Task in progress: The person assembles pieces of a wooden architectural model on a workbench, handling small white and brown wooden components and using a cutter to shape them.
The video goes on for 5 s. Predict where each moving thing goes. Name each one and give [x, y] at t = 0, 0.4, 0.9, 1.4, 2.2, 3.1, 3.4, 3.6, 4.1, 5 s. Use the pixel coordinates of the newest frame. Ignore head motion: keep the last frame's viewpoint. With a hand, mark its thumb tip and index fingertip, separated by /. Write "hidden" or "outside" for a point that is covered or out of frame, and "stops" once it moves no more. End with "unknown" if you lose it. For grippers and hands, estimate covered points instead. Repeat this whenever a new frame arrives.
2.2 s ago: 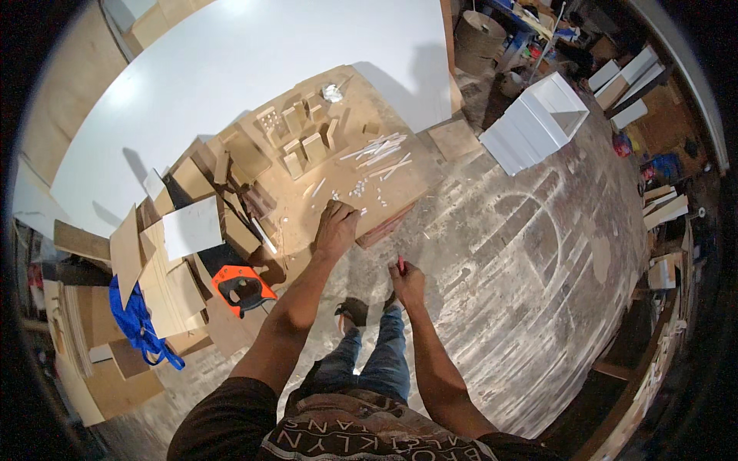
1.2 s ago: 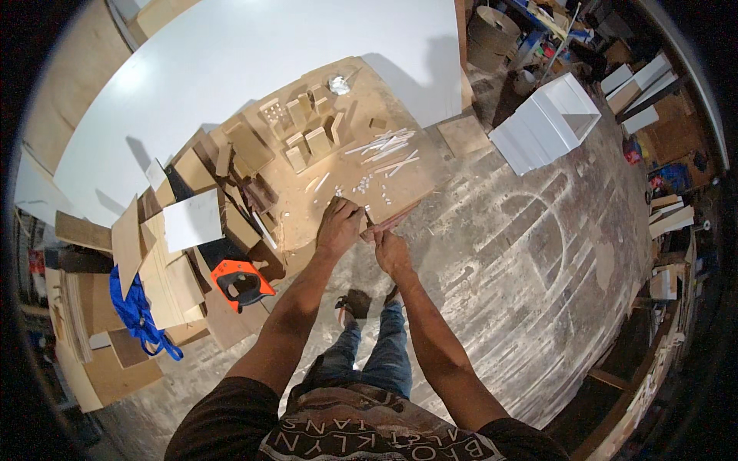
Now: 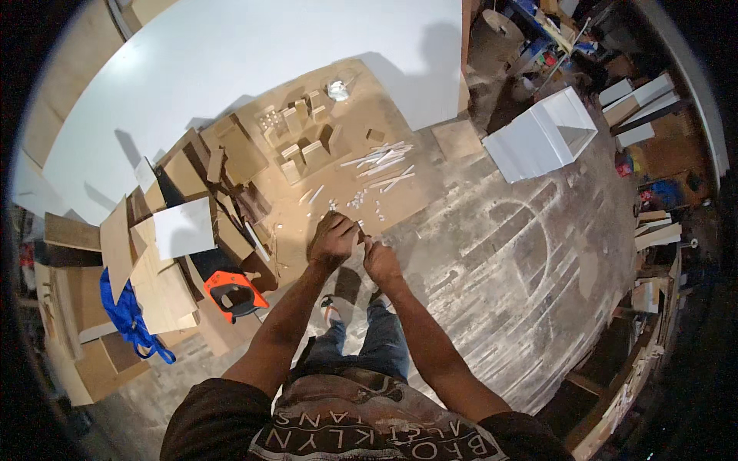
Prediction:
red-handled utility cutter: [366, 236] [367, 235] [367, 216] [378, 208] [400, 320] [367, 235] stops
right hand: [365, 241]/[371, 254] [365, 237]/[368, 238] [361, 223]/[368, 222] [375, 213]/[381, 210] [391, 324]/[397, 320] [366, 240]/[370, 243] [366, 240]/[370, 245] [368, 239]/[372, 244] [365, 239]/[372, 244] [368, 248]/[376, 249]

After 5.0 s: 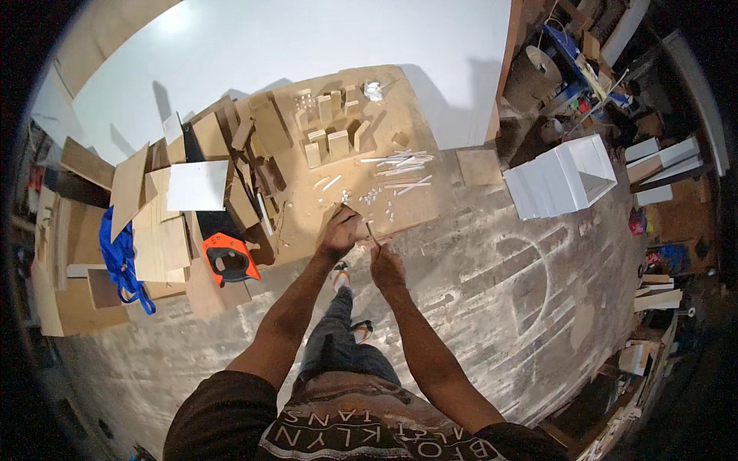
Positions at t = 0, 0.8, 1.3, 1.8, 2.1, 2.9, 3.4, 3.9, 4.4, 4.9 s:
red-handled utility cutter: [375, 240] [378, 210] [370, 209] [372, 211] [421, 248] [389, 313] [364, 262] [369, 238] stops
right hand: [373, 248]/[380, 251] [377, 213]/[379, 207] [371, 214]/[372, 204] [370, 217]/[367, 198] [410, 251]/[414, 248] [380, 314]/[383, 312] [358, 263]/[362, 261] [364, 242]/[367, 252] stops

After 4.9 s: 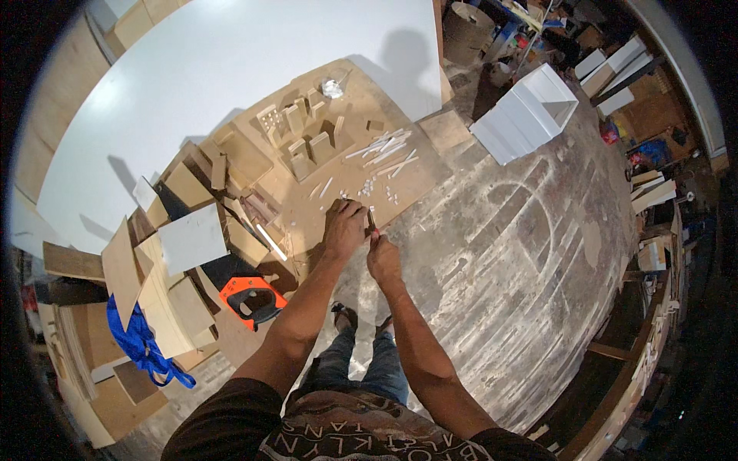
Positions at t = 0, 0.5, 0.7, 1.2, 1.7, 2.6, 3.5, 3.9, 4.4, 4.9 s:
red-handled utility cutter: [374, 229] [373, 227] [372, 225] [375, 228] [386, 211] [366, 202] [376, 204] [429, 259] [422, 305] [401, 265]
right hand: [373, 232]/[375, 245] [372, 232]/[377, 244] [368, 232]/[376, 236] [373, 235]/[381, 243] [382, 215]/[389, 216] [370, 208]/[367, 199] [379, 211]/[377, 198] [419, 266]/[422, 266] [413, 310]/[416, 308] [403, 269]/[397, 280]

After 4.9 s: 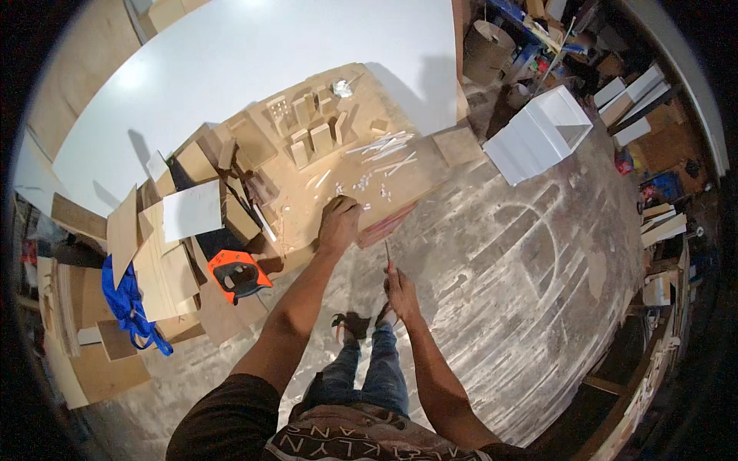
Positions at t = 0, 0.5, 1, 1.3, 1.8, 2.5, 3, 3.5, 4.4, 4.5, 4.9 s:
red-handled utility cutter: [390, 264] [370, 228] [370, 228] [369, 228] [372, 227] [371, 226] [383, 211] [393, 245] [367, 195] [367, 195] [410, 216]
right hand: [391, 268]/[385, 279] [371, 228]/[374, 238] [370, 230]/[373, 241] [369, 231]/[373, 242] [370, 228]/[375, 244] [373, 231]/[382, 244] [370, 213]/[380, 217] [387, 209]/[384, 227] [365, 201]/[370, 196] [366, 202]/[368, 193] [398, 224]/[400, 215]

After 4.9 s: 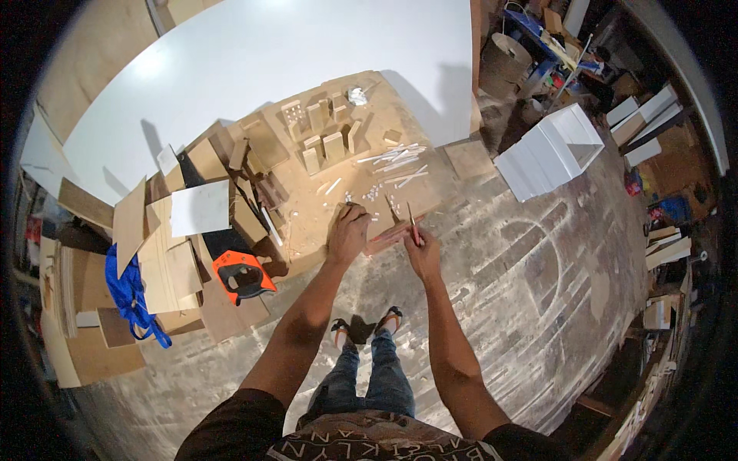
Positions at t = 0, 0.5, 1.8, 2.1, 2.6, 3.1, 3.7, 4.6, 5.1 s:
red-handled utility cutter: [414, 229] [413, 311] [410, 271] [427, 273] [432, 284] [430, 294] [425, 296] [393, 238] [385, 237]
right hand: [402, 237]/[405, 228] [406, 312]/[407, 309] [407, 272]/[412, 272] [425, 275]/[428, 275] [428, 286]/[432, 285] [425, 294]/[431, 293] [421, 298]/[426, 296] [397, 242]/[398, 246] [387, 235]/[389, 244]

